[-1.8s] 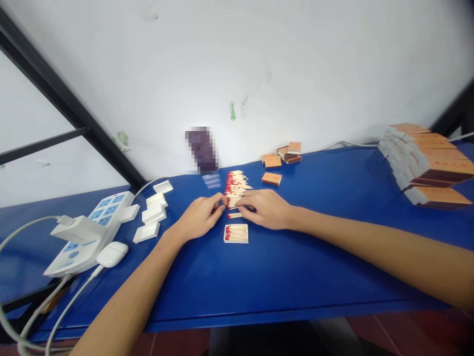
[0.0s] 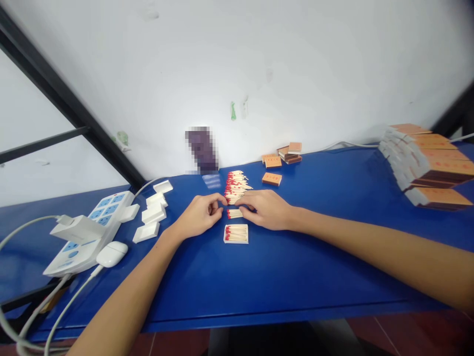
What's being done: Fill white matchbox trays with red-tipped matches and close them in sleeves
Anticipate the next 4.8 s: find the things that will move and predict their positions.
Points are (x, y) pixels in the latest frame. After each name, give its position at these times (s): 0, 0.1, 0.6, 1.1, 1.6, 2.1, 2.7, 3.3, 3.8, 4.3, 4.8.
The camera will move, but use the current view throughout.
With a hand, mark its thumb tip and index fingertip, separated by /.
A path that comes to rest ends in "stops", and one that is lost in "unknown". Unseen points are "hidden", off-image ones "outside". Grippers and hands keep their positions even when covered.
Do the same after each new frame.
small bunch of red-tipped matches: (235, 214) (235, 214) (235, 213) (235, 214) (235, 213) (235, 211) (235, 210) (236, 208) (236, 208) (235, 209) (236, 233)
left hand: (221, 211)/(227, 209) (221, 210)/(227, 206) (221, 210)/(228, 207) (221, 211)/(231, 206) (222, 212)/(231, 210) (233, 215)/(230, 215) (231, 212)/(229, 214) (230, 212)/(226, 209) (232, 213)/(226, 214) (232, 216)/(226, 221) (229, 238)/(226, 238)
right hand: (242, 210)/(236, 209) (242, 210)/(235, 208) (242, 209)/(238, 211) (242, 210)/(237, 209) (241, 211)/(239, 213) (239, 212)/(243, 215) (239, 212)/(244, 213) (237, 209)/(240, 211) (238, 211)/(242, 210) (238, 215)/(242, 216) (247, 236)/(252, 243)

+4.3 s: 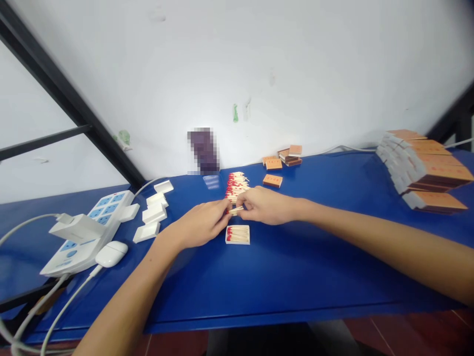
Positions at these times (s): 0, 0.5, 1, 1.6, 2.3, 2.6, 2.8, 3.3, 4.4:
small bunch of red-tipped matches: (237, 210) (238, 233) stops
left hand: (234, 216)/(227, 221) (231, 238)/(228, 238) (233, 235)/(226, 229) (238, 232)/(230, 232) (239, 247)/(230, 234) stops
right hand: (239, 215)/(244, 216) (249, 237)/(254, 243) (248, 235)/(250, 240) (248, 234)/(247, 237) (245, 229)/(247, 233) (246, 234)/(248, 239) (246, 231)/(248, 236) (249, 232)/(246, 238) (249, 235)/(248, 240)

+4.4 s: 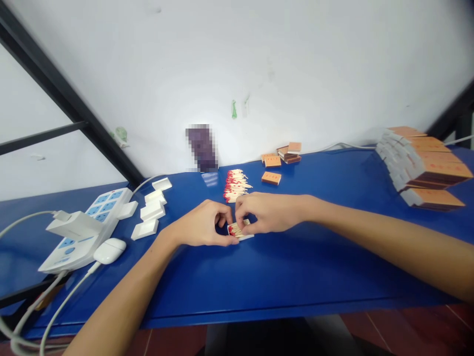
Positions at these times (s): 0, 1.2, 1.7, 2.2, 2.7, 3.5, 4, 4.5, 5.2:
left hand: (239, 244)/(229, 231) (236, 229)/(225, 231) (223, 200)/(222, 207) (224, 202)/(229, 200) (220, 203)/(227, 205) (220, 206)/(228, 207) stops
right hand: (247, 233)/(246, 237) (245, 232)/(240, 226) (242, 195)/(240, 195) (240, 204)/(235, 204) (240, 210)/(237, 213) (239, 211)/(234, 212) stops

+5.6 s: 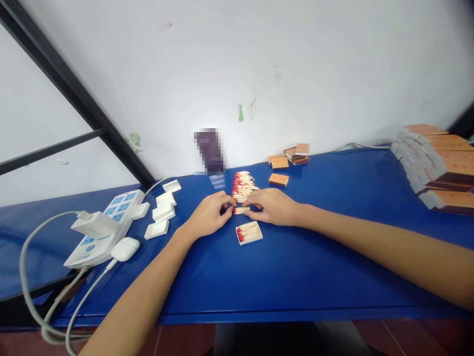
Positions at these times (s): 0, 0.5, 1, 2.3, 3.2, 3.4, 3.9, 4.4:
small bunch of red-tipped matches: (241, 211) (242, 213) (243, 212) (243, 209) (241, 210) (246, 221) (248, 233) (248, 229)
left hand: (231, 208)/(236, 209) (234, 210)/(238, 212) (240, 215)/(239, 216) (239, 213)/(235, 214) (238, 216)/(234, 217) (242, 224)/(236, 229) (243, 243)/(237, 242) (247, 237)/(232, 230)
right hand: (246, 212)/(244, 210) (246, 214)/(247, 215) (247, 213)/(251, 215) (248, 211)/(251, 211) (249, 212)/(250, 213) (255, 221)/(257, 224) (261, 237)/(262, 241) (252, 236)/(250, 228)

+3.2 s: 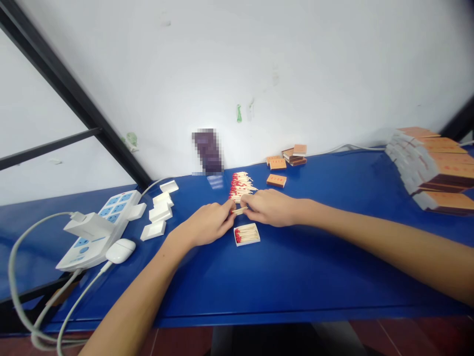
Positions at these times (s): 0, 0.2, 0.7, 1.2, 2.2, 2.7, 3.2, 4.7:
white matchbox tray with matches: (247, 234) (247, 234) (248, 235) (247, 234) (249, 236) (248, 235) (248, 235) (249, 224)
orange matchbox sleeve: (276, 181) (276, 181) (276, 181) (276, 181) (276, 181) (276, 181) (277, 182) (276, 218)
small bunch of red-tipped matches: (239, 211) (244, 222) (246, 234) (246, 230) (247, 233) hidden hidden hidden
left hand: (236, 217)/(232, 218) (240, 225)/(234, 230) (241, 244)/(235, 243) (246, 238)/(230, 231) (246, 235)/(228, 234) (239, 229)/(232, 234) (242, 231)/(231, 232) (252, 235)/(240, 225)
right hand: (247, 213)/(248, 214) (253, 222)/(255, 225) (259, 238)/(260, 242) (250, 237)/(248, 229) (251, 233)/(246, 233) (260, 217)/(256, 215) (289, 189)/(276, 187) (284, 233)/(256, 213)

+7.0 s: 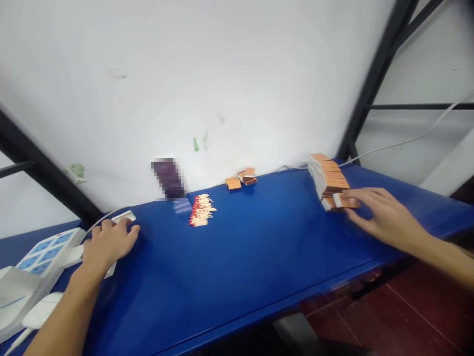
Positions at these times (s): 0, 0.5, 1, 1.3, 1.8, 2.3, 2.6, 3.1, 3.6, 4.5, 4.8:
orange matchbox sleeve: (347, 201) (336, 201) stops
empty white matchbox tray: hidden hidden (138, 229) (139, 228) (170, 240) (209, 255) (205, 257) stops
orange matchbox sleeve: (234, 184) (234, 184) (234, 184) (234, 184) (234, 184) (232, 185) (237, 207) (241, 206) stops
right hand: (347, 210)/(339, 198) (339, 210)/(328, 199) (339, 207)/(332, 200) (333, 212)/(321, 204) (311, 222)/(300, 215) (232, 199)/(224, 189) (239, 213)/(231, 208) (203, 225)/(199, 223) (202, 228)/(198, 223) (205, 232)/(201, 230) (205, 231)/(205, 231)

